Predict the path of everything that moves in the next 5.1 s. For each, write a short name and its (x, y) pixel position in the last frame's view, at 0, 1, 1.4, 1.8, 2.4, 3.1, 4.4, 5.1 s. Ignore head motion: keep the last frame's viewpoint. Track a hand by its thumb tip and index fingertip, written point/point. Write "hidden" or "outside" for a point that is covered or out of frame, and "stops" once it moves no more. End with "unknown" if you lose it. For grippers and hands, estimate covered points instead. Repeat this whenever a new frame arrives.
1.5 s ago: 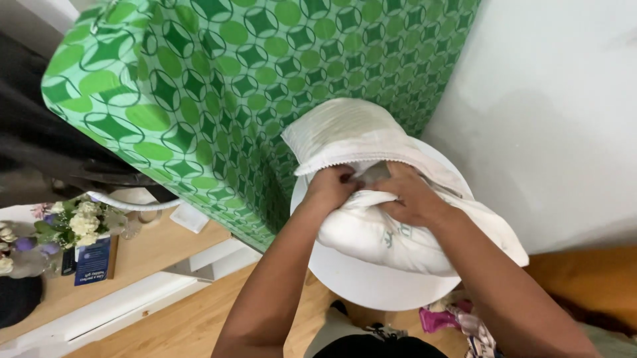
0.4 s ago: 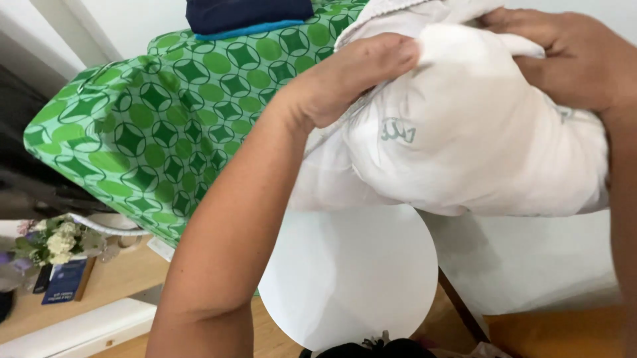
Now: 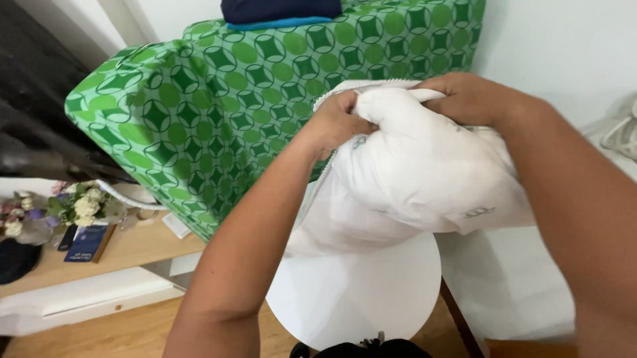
white pillowcase with lace trim: (338, 219) (338, 219) (342, 212) (339, 210) (334, 210) (329, 226) (329, 234) (272, 157)
white pillow with green logos: (423, 169) (434, 145) (415, 123) (408, 125) (384, 129) (396, 179) (388, 189) (373, 192)
left hand: (379, 130)/(381, 112) (349, 106)/(346, 96) (368, 133)/(367, 121) (337, 153)/(342, 120) (319, 156)/(317, 112) (337, 81)/(344, 66) (333, 138)/(332, 134) (368, 150)/(362, 141)
right hand: (420, 111)/(407, 98) (375, 165)/(349, 135) (371, 141)/(371, 139) (349, 139)/(349, 115) (377, 117)/(393, 91) (341, 181)/(351, 119) (378, 221)/(364, 193) (374, 223)/(421, 173)

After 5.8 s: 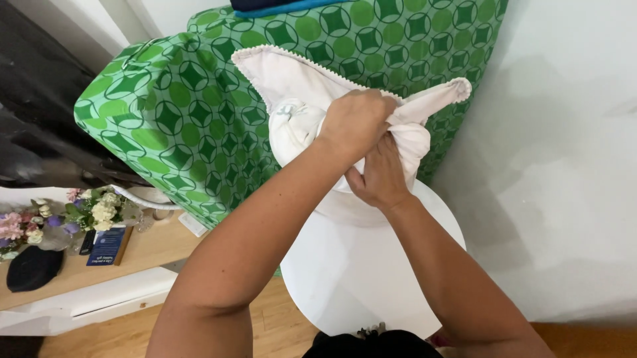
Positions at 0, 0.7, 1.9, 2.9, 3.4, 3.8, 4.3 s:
white pillowcase with lace trim: (318, 94) (375, 96) (380, 97) (329, 91) (328, 110) (331, 111) (339, 111)
white pillow with green logos: (358, 149) (370, 136) (370, 138) (336, 130) (345, 149) (338, 147) (345, 151)
left hand: (382, 124)/(389, 112) (346, 125)/(349, 102) (359, 113)/(354, 98) (301, 107)/(304, 93) (335, 134)/(339, 119) (324, 134)/(325, 119) (326, 132)/(325, 136)
right hand: (346, 166)/(358, 126) (394, 109)/(403, 89) (346, 156)/(338, 128) (363, 137)/(371, 111) (378, 116)/(381, 107) (360, 125)/(374, 110) (378, 125)/(385, 118)

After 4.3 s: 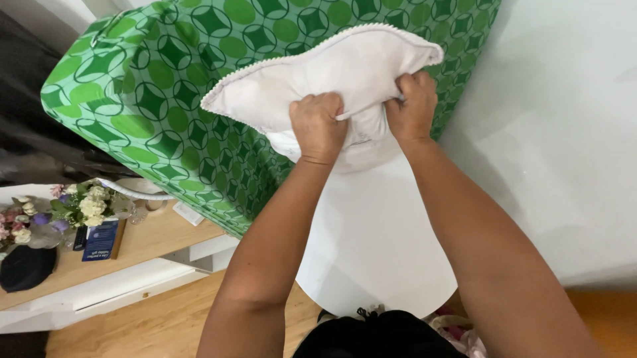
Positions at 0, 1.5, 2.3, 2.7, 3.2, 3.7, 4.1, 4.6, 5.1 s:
white pillowcase with lace trim: (348, 85) (426, 175) (442, 179) (439, 180) (426, 184) (425, 181) (425, 180) (443, 187) (440, 191)
white pillow with green logos: (356, 129) (428, 238) (445, 257) (442, 256) (414, 252) (400, 247) (416, 249) (412, 251) (412, 259)
left hand: (337, 110)/(336, 115) (438, 299)/(441, 308) (386, 283)/(366, 272) (389, 306)/(383, 290) (400, 301)/(387, 293) (410, 311)/(406, 305) (419, 288)/(409, 283) (454, 243)/(456, 249) (468, 255)/(469, 276)
right hand: (390, 96)/(398, 88) (400, 256)/(394, 247) (397, 262)/(389, 247) (384, 255)/(376, 236) (432, 275)/(437, 254) (405, 267)/(411, 243) (438, 301)/(443, 288) (454, 277)/(474, 252) (453, 280)/(459, 260)

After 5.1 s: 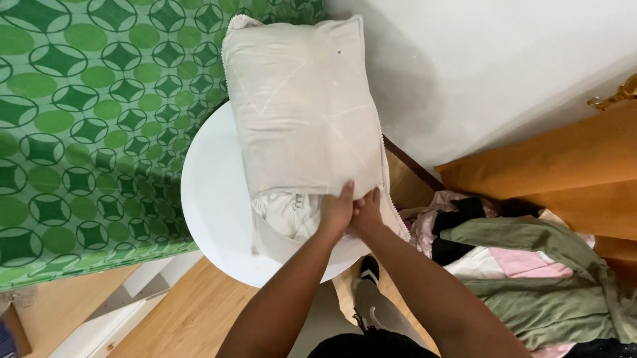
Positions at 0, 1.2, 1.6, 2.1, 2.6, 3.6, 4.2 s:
white pillowcase with lace trim: (307, 127) (295, 143) (279, 151) (269, 150) (263, 150) (265, 164) (268, 161)
white pillow with green logos: (304, 209) (340, 217) (354, 214) (312, 223) (294, 234) (311, 237) (298, 232)
left hand: (351, 183)/(358, 202) (250, 210)/(259, 210) (265, 251)/(278, 251) (341, 238)/(343, 225) (361, 233)/(354, 200) (329, 269)/(314, 254) (305, 244)/(304, 243)
right hand: (347, 210)/(348, 189) (277, 228)/(279, 217) (283, 223)/(286, 194) (341, 204)/(348, 179) (355, 166)/(346, 169) (341, 199)/(347, 207) (334, 251)/(337, 235)

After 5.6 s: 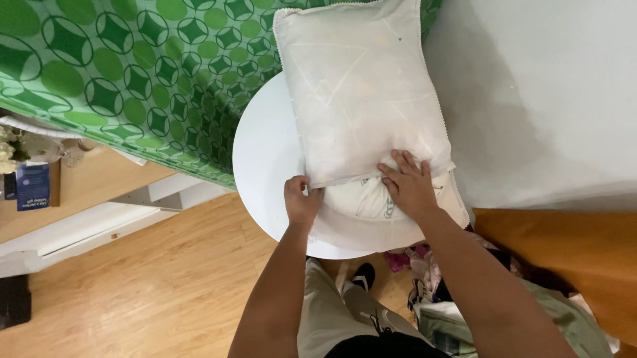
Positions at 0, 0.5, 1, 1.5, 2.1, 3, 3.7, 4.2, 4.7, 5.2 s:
white pillowcase with lace trim: (366, 114) (370, 114) (359, 117) (361, 109) (334, 163) (359, 170) (364, 159) (350, 151) (339, 156) (335, 159)
white pillow with green logos: (370, 197) (398, 198) (415, 186) (394, 193) (436, 166) (455, 152) (462, 142) (444, 130) (441, 138) (441, 141)
left hand: (319, 188)/(308, 181) (331, 188)/(322, 191) (344, 198)/(339, 200) (328, 185)/(327, 174) (400, 245)/(397, 244) (226, 153)/(233, 145) (256, 127)/(270, 131) (248, 110)/(266, 115) (221, 98)/(228, 110) (251, 105)/(254, 108)
right hand: (384, 180)/(380, 166) (352, 202)/(355, 182) (362, 182)/(371, 166) (391, 223)/(409, 198) (461, 159)/(491, 147) (300, 130)/(300, 117) (267, 113)/(275, 109) (248, 113)/(260, 109) (296, 88)/(300, 92) (298, 85)/(302, 90)

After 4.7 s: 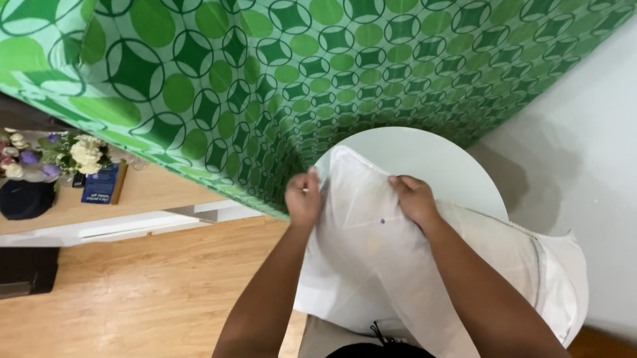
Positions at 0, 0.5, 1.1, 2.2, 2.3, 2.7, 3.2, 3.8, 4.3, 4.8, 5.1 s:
white pillowcase with lace trim: (423, 264) (417, 264) (416, 264) (391, 249) (391, 248) (375, 257) (382, 248) (366, 241) (382, 231) (375, 232) (378, 238)
white pillow with green logos: (555, 293) (553, 294) (553, 295) (504, 268) (500, 269) (480, 251) (497, 262) (485, 218) (487, 252) (485, 234) (477, 244)
left hand: (314, 172)/(316, 182) (344, 188)/(345, 189) (351, 188)/(341, 176) (381, 211)/(377, 198) (394, 222)/(384, 205) (388, 234)/(397, 209) (458, 229)/(435, 220) (505, 253)/(502, 253) (483, 254)/(460, 243) (483, 273)/(499, 258) (481, 298)/(494, 263)
right hand: (391, 178)/(390, 179) (392, 174)/(391, 176) (375, 176)/(371, 184) (392, 260)/(410, 224) (391, 274)/(407, 241) (388, 238)/(394, 214) (482, 259)/(486, 232) (465, 229)/(464, 226) (501, 248)/(509, 241) (513, 250)/(506, 253) (507, 268)/(503, 273)

